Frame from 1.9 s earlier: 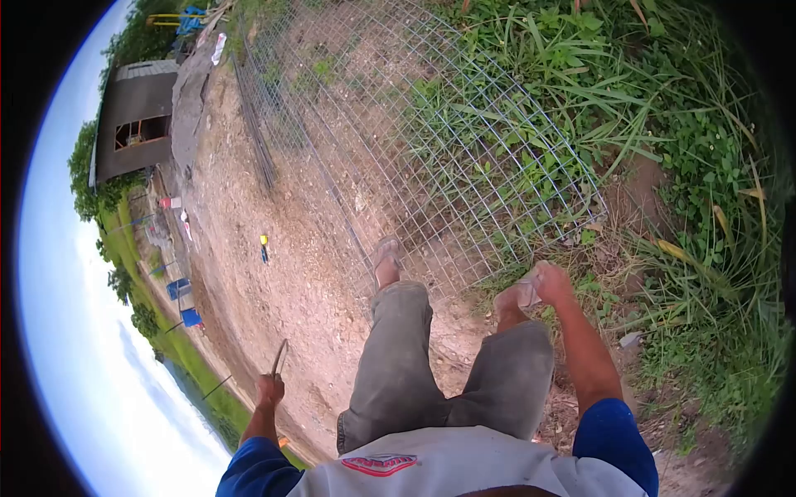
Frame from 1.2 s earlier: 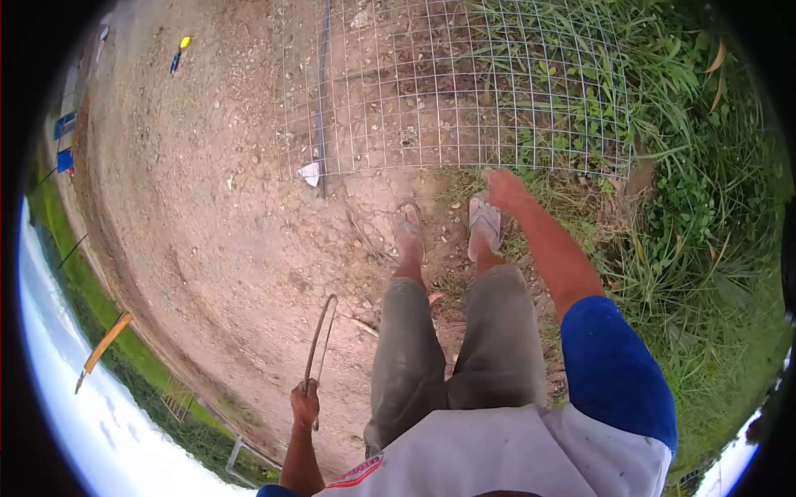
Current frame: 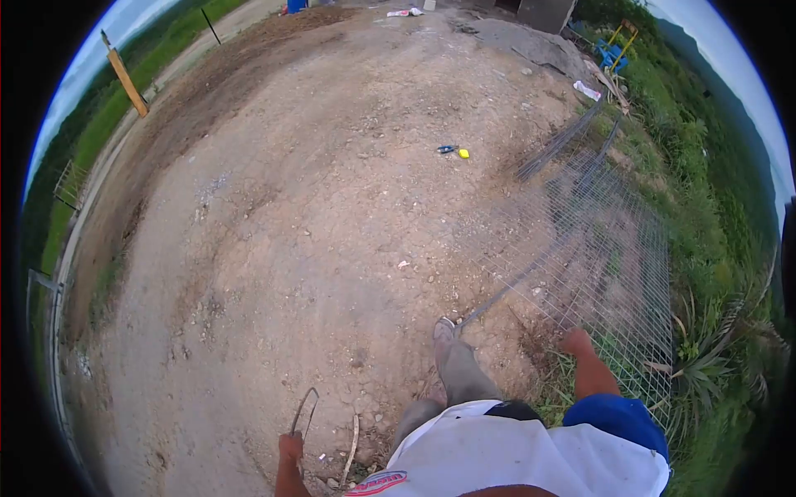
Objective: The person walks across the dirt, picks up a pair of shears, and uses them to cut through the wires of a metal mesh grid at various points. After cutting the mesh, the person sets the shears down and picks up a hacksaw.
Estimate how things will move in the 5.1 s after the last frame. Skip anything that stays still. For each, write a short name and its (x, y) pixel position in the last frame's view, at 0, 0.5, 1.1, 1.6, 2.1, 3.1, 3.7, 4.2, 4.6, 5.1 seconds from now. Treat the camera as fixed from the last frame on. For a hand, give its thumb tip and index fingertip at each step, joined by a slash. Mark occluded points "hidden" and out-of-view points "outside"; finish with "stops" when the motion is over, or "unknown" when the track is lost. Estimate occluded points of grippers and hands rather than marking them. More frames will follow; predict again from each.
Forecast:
metal hacksaw: (305, 415) (269, 360) (227, 184) (247, 112) (266, 85) (310, 25) (328, 11) (346, 5) outside (374, 6)
wire mesh sheet: (578, 261) (524, 192) (481, 128) (453, 106) (425, 66) (403, 39) (402, 25) (384, 28) (471, 143) (471, 143)
left hand: (299, 435)/(299, 442) (246, 333)/(244, 342) (214, 184)/(213, 184) (239, 107)/(234, 112) (258, 80)/(253, 82) (307, 24)/(304, 26) (323, 12)/(319, 12) (337, 7)/(335, 7) (361, 3)/(359, 3) (377, 7)/(377, 7)
right hand: (560, 345)/(569, 339) (484, 253)/(499, 252) (403, 130)/(420, 137) (375, 119)/(386, 126) (363, 67)/(371, 71) (358, 43)/(364, 46) (365, 30)/(366, 32) (354, 29)/(355, 31) (326, 33)/(323, 36) (329, 37)/(327, 40)

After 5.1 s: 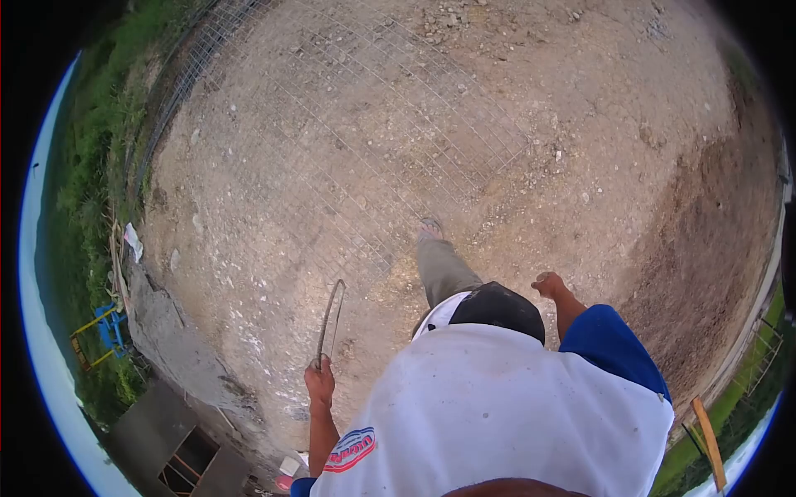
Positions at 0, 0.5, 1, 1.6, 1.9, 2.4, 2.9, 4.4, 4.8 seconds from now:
metal hacksaw: (331, 323) (262, 266) (214, 40) outside outside outside outside hidden hidden
blue-handled shears: outside outside outside outside outside outside outside (432, 16) (472, 107)
left hand: (325, 357)/(328, 364) (274, 300)/(277, 317) (220, 71)/(217, 85) outside/(219, 2) outside (277, 15)/(280, 13) (261, 6)/(262, 6) outside (477, 102)/(477, 102)
right hand: (530, 292)/(535, 285) (517, 182)/(517, 176) (424, 46)/(425, 48) outside outside outside outside (437, 29)/(454, 43) (524, 166)/(521, 169)

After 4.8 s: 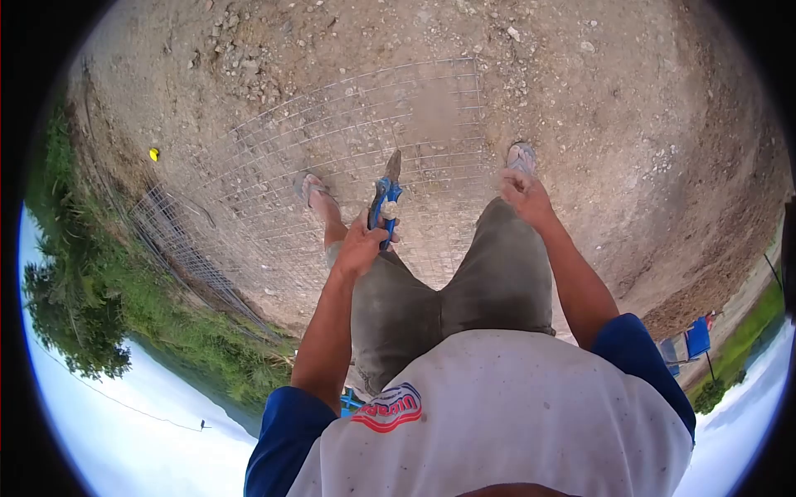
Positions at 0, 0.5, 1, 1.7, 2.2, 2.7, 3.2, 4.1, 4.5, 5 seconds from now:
blue-handled shears: (387, 199) (448, 167) (431, 150) (436, 144) (435, 137) (436, 135) (435, 129) (437, 130) (439, 127) (445, 128)
left hand: (385, 234)/(385, 226) (446, 186)/(446, 179) (435, 171)/(432, 163) (443, 168)/(440, 162) (441, 157)/(438, 156) (444, 156)/(440, 156) (440, 151)/(439, 151) (438, 151)/(434, 150) (446, 147)/(445, 143) (453, 150)/(444, 147)
right hand: (501, 186)/(501, 177) (451, 189)/(450, 181) (466, 103)/(468, 95) (473, 113)/(478, 98) (473, 113)/(477, 97) (476, 116)/(477, 100) (473, 112)/(476, 94) (468, 113)/(484, 90) (424, 143)/(437, 146) (436, 147)/(445, 145)

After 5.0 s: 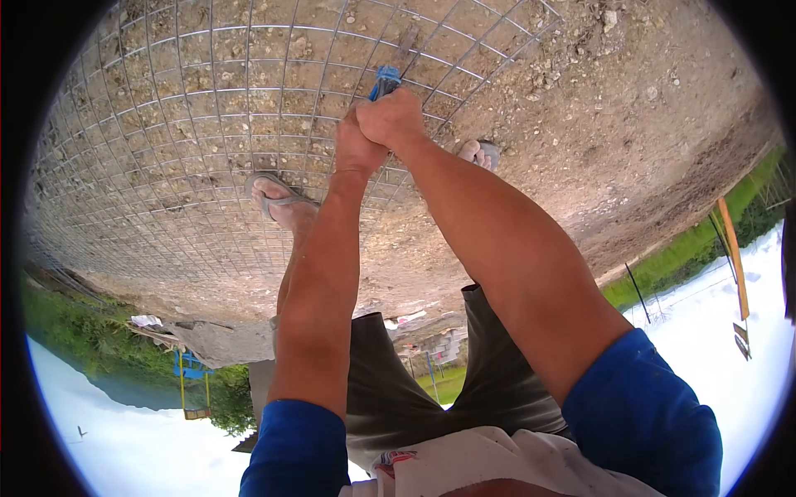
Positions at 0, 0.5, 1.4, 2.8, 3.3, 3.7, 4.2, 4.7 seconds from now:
blue-handled shears: (388, 78) (383, 89) (382, 110) (382, 110) (382, 110) (359, 142) (354, 161) (360, 148)
left hand: (395, 129)/(376, 115) (327, 243)/(281, 195) outside/(388, 473) (443, 449)/(451, 442) (363, 374)/(360, 363) (389, 184)/(359, 161) (361, 197)/(355, 161) (360, 173)/(350, 144)
right hand: (365, 113)/(380, 113) (351, 137)/(391, 138) (604, 341)/(613, 326) (410, 438)/(432, 411) (412, 134)/(433, 120) (363, 168)/(386, 163) (443, 81)/(436, 45) (445, 89)/(435, 54)

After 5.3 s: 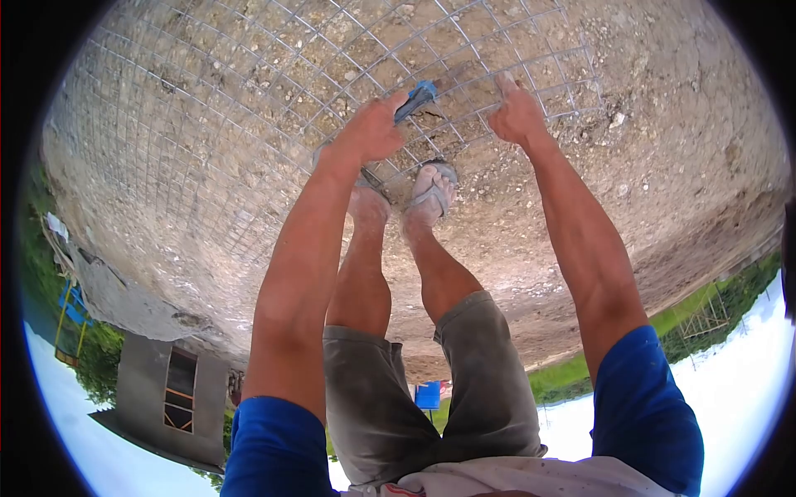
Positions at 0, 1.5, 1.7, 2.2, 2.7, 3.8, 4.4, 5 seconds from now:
blue-handled shears: (420, 96) hidden (253, 252) (372, 115) (435, 98) (347, 201) (354, 224) (292, 343)
wire mesh sheet: (280, 93) (280, 93) (280, 93) (280, 93) (280, 93) (292, 111) (272, 152) (222, 261)
left hand: (388, 127)/(403, 97) (369, 495)/(370, 475) (393, 475)/(397, 471) (389, 144)/(370, 113) (393, 117)/(392, 94) (339, 190)/(329, 183) (368, 212)/(360, 224) (278, 305)/(301, 335)
right hand: (492, 109)/(496, 77) (631, 370)/(662, 330) (240, 14)/outside (486, 128)/(502, 107) (489, 134)/(507, 91) (429, 182)/(458, 142) (427, 182)/(458, 149) (332, 227)/(315, 225)

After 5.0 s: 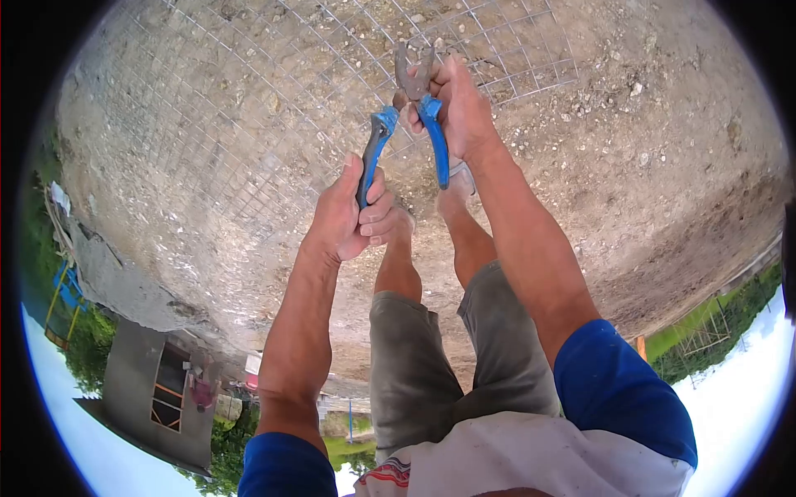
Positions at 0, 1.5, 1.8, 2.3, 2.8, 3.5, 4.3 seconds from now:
blue-handled shears: (407, 118) (425, 78) (430, 71) (432, 73) (427, 74) (387, 91) hidden
wire mesh sheet: (305, 75) (348, 62) (351, 66) (351, 69) (347, 71) (252, 75) (252, 75)
left hand: (349, 150)/(369, 196) (402, 102)/(405, 96) (406, 93)/(412, 87) (409, 94)/(414, 86) (404, 96)/(408, 78) (337, 291)/(321, 263) (376, 433)/(368, 415)
right hand: (443, 62)/(407, 81) (466, 97)/(476, 70) (465, 96)/(478, 69) (470, 91)/(476, 71) (463, 94)/(479, 68) (570, 282)/(579, 265) (623, 307)/(688, 154)

